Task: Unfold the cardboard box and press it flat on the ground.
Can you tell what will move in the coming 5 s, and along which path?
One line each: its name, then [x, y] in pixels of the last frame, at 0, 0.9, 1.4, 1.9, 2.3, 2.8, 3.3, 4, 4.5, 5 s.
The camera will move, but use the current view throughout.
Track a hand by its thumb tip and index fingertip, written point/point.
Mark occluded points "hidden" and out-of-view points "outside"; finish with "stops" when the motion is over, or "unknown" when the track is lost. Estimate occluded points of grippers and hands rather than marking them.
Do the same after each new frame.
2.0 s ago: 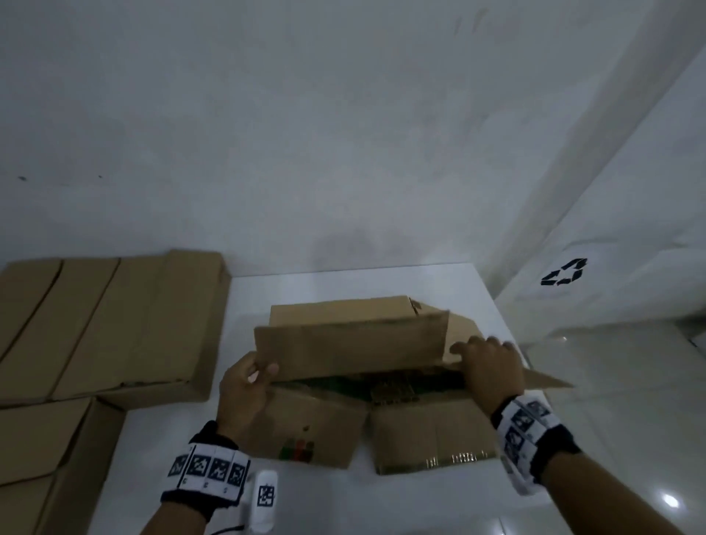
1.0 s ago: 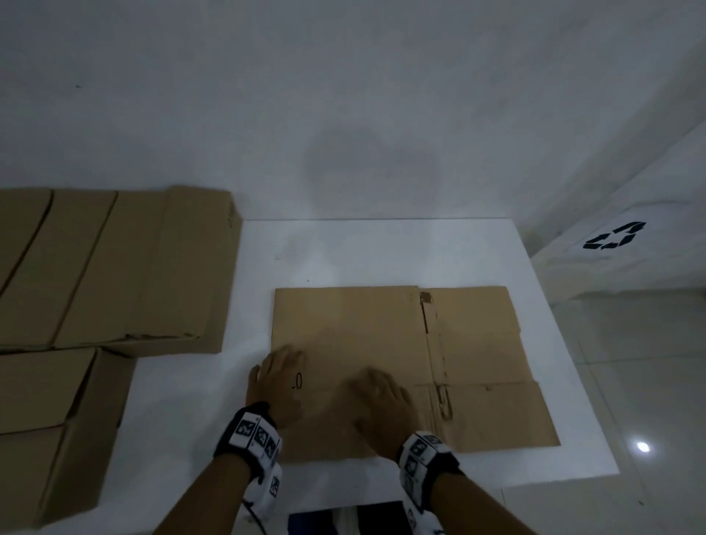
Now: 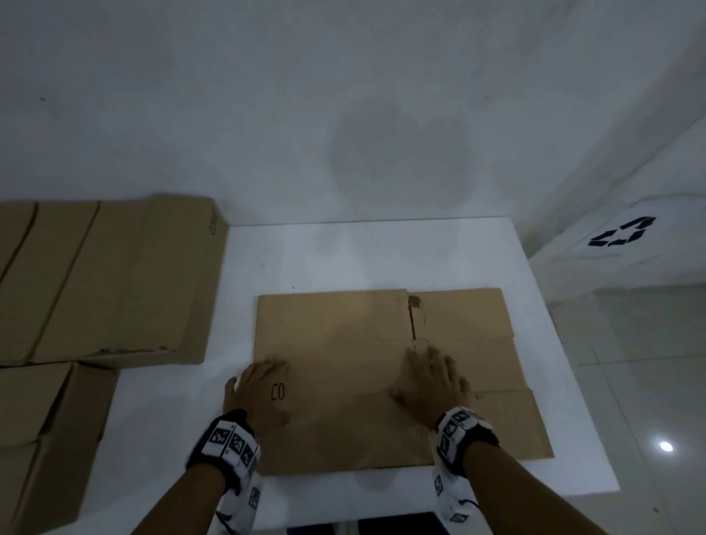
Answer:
brown cardboard box marked PICO: [392, 378] [392, 382] [374, 395] [374, 404] [466, 403] [691, 514] outside [694, 439] [576, 408] [540, 373]
left hand: [290, 411]/[282, 357] [292, 399]/[287, 361] [304, 337]/[298, 297] [313, 330]/[301, 333] [406, 343]/[394, 351] [594, 406]/[591, 426] outside [656, 444]/[643, 436] [555, 440]/[553, 439] [519, 410]/[512, 405]
right hand: [392, 389]/[413, 348] [470, 395]/[478, 370] [385, 464]/[415, 471] [382, 467]/[399, 463] [530, 464]/[518, 456] outside outside outside [611, 410]/[602, 400] [577, 387]/[573, 382]

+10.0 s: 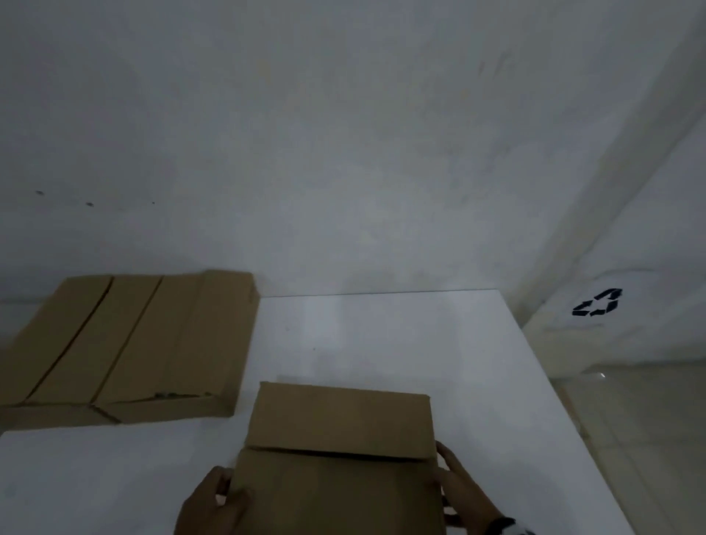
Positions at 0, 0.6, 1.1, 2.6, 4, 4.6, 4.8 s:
plain brown cardboard box with red print inside: [340, 463] [359, 432] [350, 430] [361, 453] [373, 439] [382, 443] [380, 444]
left hand: [254, 482]/[244, 488] [275, 413]/[275, 388] [270, 411]/[269, 391] [264, 477]/[284, 416] [268, 401]/[279, 370] [305, 405]/[300, 390] [304, 411]/[302, 402]
right hand: [421, 457]/[428, 440] [421, 472]/[442, 457] [441, 433]/[444, 420] [421, 438]/[426, 402] [465, 452]/[460, 441] [465, 454]/[477, 451] [468, 462]/[472, 453]

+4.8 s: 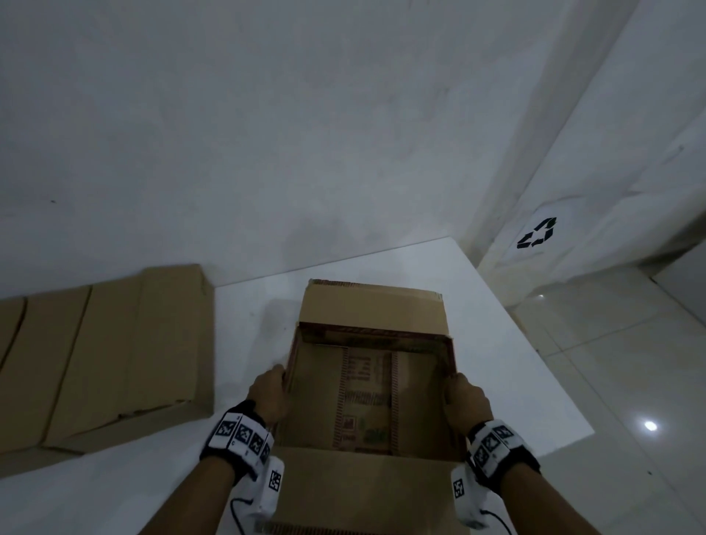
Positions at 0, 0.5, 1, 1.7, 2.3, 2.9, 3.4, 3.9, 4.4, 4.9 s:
plain brown cardboard box with red print inside: [370, 405] [376, 402] [399, 399] [418, 395] [402, 389] [399, 390] [417, 370] [374, 359] [383, 388] [382, 384]
left hand: [289, 392]/[285, 384] [309, 375]/[274, 351] [316, 319]/[321, 320] [303, 309]/[313, 304] [291, 300]/[306, 304] [287, 303]/[300, 305] [314, 298]/[321, 284] [275, 371]/[283, 370] [272, 452]/[274, 429] [297, 426]/[285, 378]
right hand: [452, 400]/[454, 391] [470, 402]/[465, 382] [444, 385]/[448, 375] [342, 368]/[347, 367] [390, 359]/[387, 354] [433, 372]/[428, 366] [524, 305]/[526, 303] [470, 342]/[452, 316] [438, 437]/[416, 423] [322, 442]/[319, 400]

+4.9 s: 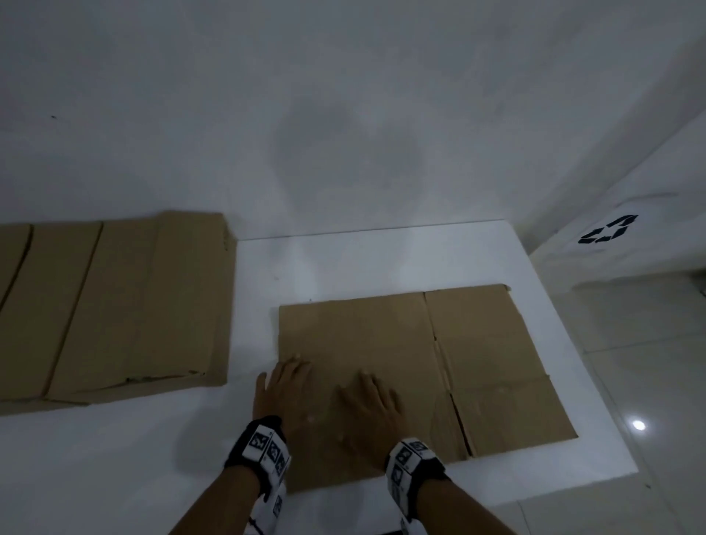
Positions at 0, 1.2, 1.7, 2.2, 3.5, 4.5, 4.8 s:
plain brown cardboard box with red print inside: [414, 383] [408, 384] [417, 382] [419, 376] [407, 391] [523, 426] [657, 479]
left hand: [315, 411]/[307, 357] [314, 413]/[308, 357] [318, 402]/[310, 358] [322, 399]/[311, 363] [334, 333]/[318, 312] [462, 394]/[470, 394] [600, 448]/[603, 448]
right hand: [342, 435]/[342, 388] [402, 424]/[419, 367] [445, 387]/[452, 357] [484, 377]/[491, 337] [432, 445]/[467, 451] [604, 469]/[594, 459] outside

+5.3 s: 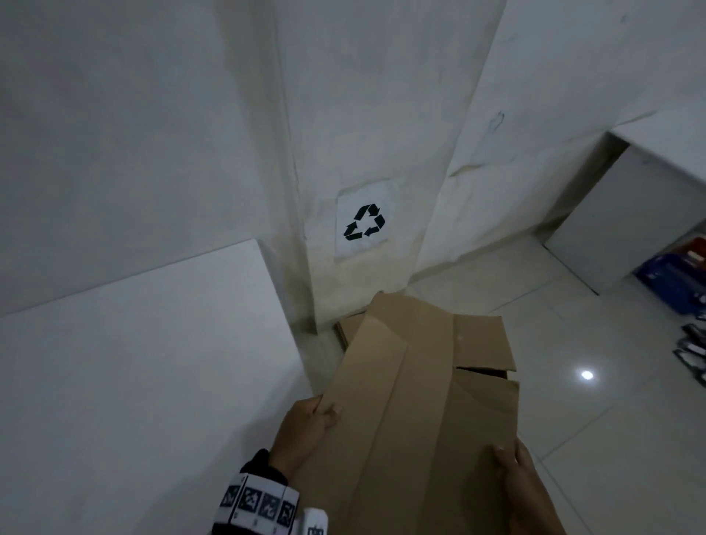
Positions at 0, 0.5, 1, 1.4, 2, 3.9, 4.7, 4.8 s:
plain brown cardboard box with red print inside: [414, 430] [477, 378] [437, 373] [406, 368] [390, 357] [390, 357] hidden hidden
left hand: [339, 405]/[349, 415] [422, 343]/[419, 353] [406, 393]/[400, 389] [392, 404]/[387, 400] [388, 387]/[375, 382] unknown
right hand: [494, 442]/[499, 433] [541, 373]/[535, 367] [470, 346]/[463, 344] [443, 360]/[437, 357] [436, 355]/[435, 348] unknown

